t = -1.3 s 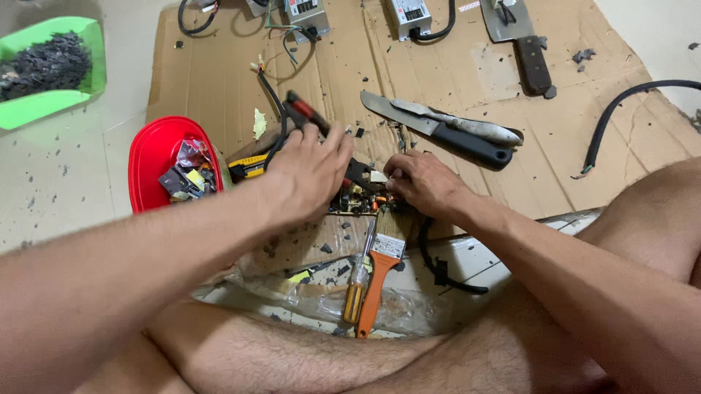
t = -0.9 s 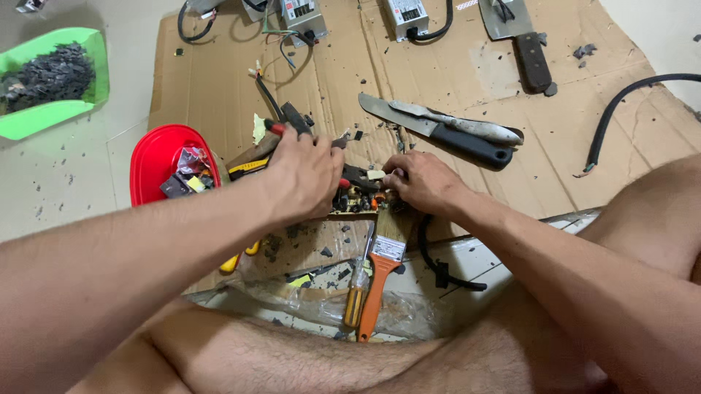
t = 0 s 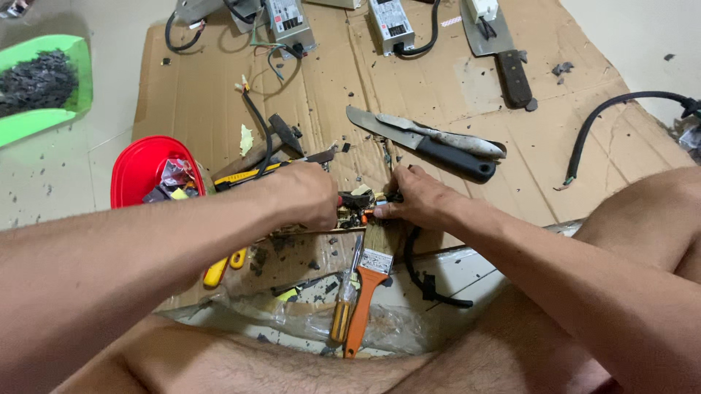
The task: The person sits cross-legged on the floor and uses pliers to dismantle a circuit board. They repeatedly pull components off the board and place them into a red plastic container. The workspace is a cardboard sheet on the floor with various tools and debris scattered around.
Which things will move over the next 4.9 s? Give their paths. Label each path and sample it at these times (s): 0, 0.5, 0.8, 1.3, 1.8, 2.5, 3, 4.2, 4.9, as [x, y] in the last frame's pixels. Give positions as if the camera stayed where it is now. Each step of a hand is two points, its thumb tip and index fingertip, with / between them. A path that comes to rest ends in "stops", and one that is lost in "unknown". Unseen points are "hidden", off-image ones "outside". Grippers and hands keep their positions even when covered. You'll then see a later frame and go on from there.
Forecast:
red and black pliers: [332, 200] [326, 198] [327, 208] [302, 221] [311, 186] [318, 245] [324, 238] [278, 206] [336, 254]
circuit board with black cables: [350, 213] [337, 220] [352, 213] [345, 163] [327, 106] [337, 174] [343, 181] [343, 190] [346, 195]
left hand: [325, 211]/[309, 215] [305, 210]/[298, 215] [325, 232]/[306, 208] [318, 224]/[321, 221] [323, 171]/[324, 170] [322, 240]/[349, 245] [318, 230]/[356, 233] [279, 232]/[278, 206] [335, 238]/[353, 235]
right hand: [372, 216]/[393, 191] [376, 208]/[393, 190] [370, 222]/[394, 194] [371, 116]/[390, 140] [313, 121]/[334, 106] [336, 166]/[362, 184] [335, 161]/[353, 183] [342, 161]/[357, 189] [338, 164]/[352, 183]

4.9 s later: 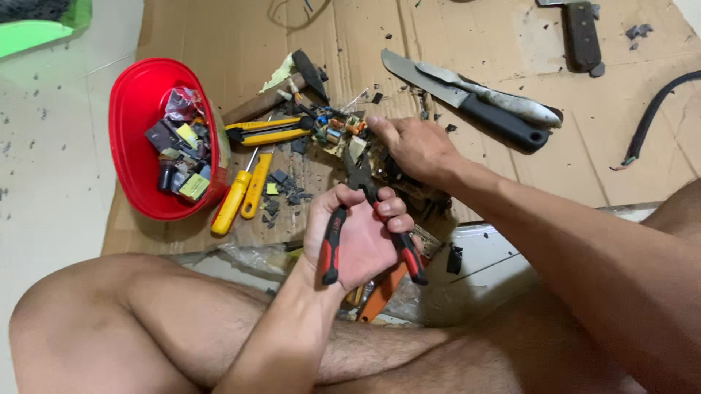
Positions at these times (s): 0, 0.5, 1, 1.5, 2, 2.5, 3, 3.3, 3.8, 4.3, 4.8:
red and black pliers: [365, 213] [345, 229] [319, 253] [313, 226] [329, 212] [344, 212] [352, 191] [338, 136] [345, 222] [372, 198] [383, 179]
circuit board with black cables: [372, 151] [372, 143] [379, 130] [363, 144] [375, 137] [384, 134] [386, 133] [383, 135] [386, 129] [386, 133] [381, 130]
left hand: [365, 196]/[386, 195] [350, 215]/[386, 218] [317, 238]/[354, 231] [333, 240]/[332, 234] [347, 267]/[350, 259] [354, 251]/[354, 246] [367, 200]/[346, 164] [345, 200]/[339, 188] [350, 252]/[348, 241] [399, 212]/[396, 213] [405, 162]/[395, 178]
right hand: [369, 113]/[379, 139] [378, 104]/[389, 136] [354, 151]/[381, 128] [360, 149]/[358, 152] [394, 175]/[432, 144] [389, 151]/[424, 151] [400, 138]/[425, 147] [395, 138]/[422, 146] [396, 137]/[422, 144] [396, 147]/[423, 153] [403, 171]/[424, 167]

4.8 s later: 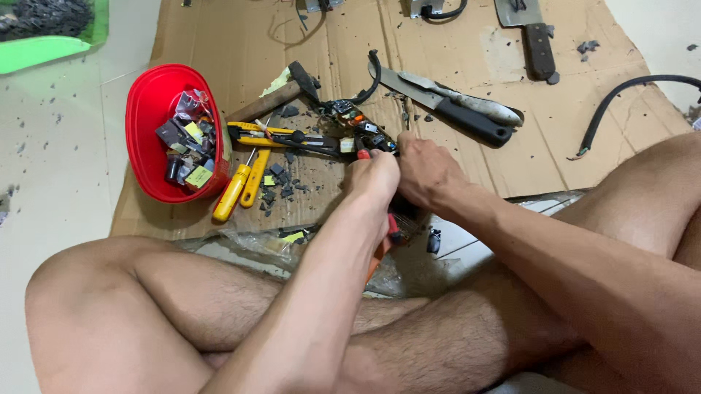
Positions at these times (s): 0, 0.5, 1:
red and black pliers: [368, 170] [370, 195] [334, 178]
left hand: [385, 152]/[379, 172] [383, 186]/[375, 180] [342, 155]/[357, 169]
right hand: [387, 167]/[406, 165] [378, 152]/[404, 162] [385, 139]/[407, 163]

